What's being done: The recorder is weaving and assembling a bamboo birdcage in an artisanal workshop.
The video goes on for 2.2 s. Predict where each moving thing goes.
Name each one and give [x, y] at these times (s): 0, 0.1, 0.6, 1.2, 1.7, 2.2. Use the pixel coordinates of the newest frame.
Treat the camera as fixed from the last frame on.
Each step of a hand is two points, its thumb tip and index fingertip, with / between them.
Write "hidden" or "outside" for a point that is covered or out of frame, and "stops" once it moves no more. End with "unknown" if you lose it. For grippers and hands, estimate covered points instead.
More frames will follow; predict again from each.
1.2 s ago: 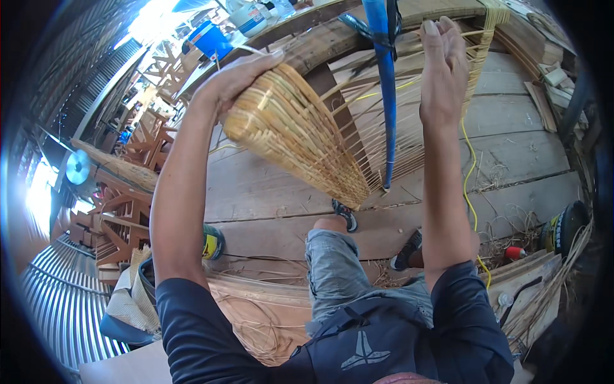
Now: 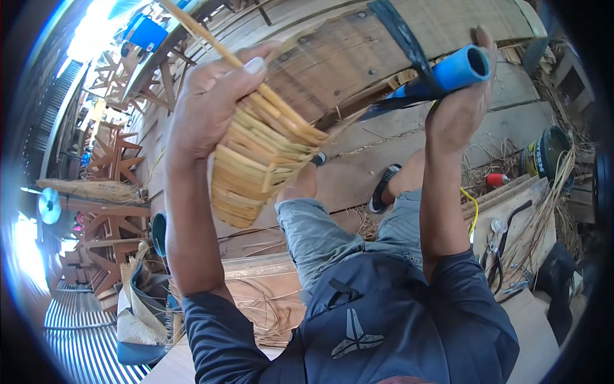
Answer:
wooden frame with woven rattan and blue pipe: [355, 91] [349, 93] [396, 169] [395, 164] [390, 164] [385, 179]
loose rattan weaving strand: [197, 29] [192, 47] [193, 163] [225, 158] [229, 175] [186, 184]
left hand: [259, 64]/[275, 59] [245, 83]/[255, 70] [304, 220]/[319, 192] [288, 201]/[300, 180] [274, 194]/[280, 175] [232, 237]/[240, 226]
right hand: [478, 65]/[479, 32] [483, 83]/[477, 55] [495, 185]/[477, 176] [460, 172]/[447, 183] [441, 180]/[428, 196] [478, 246]/[479, 243]

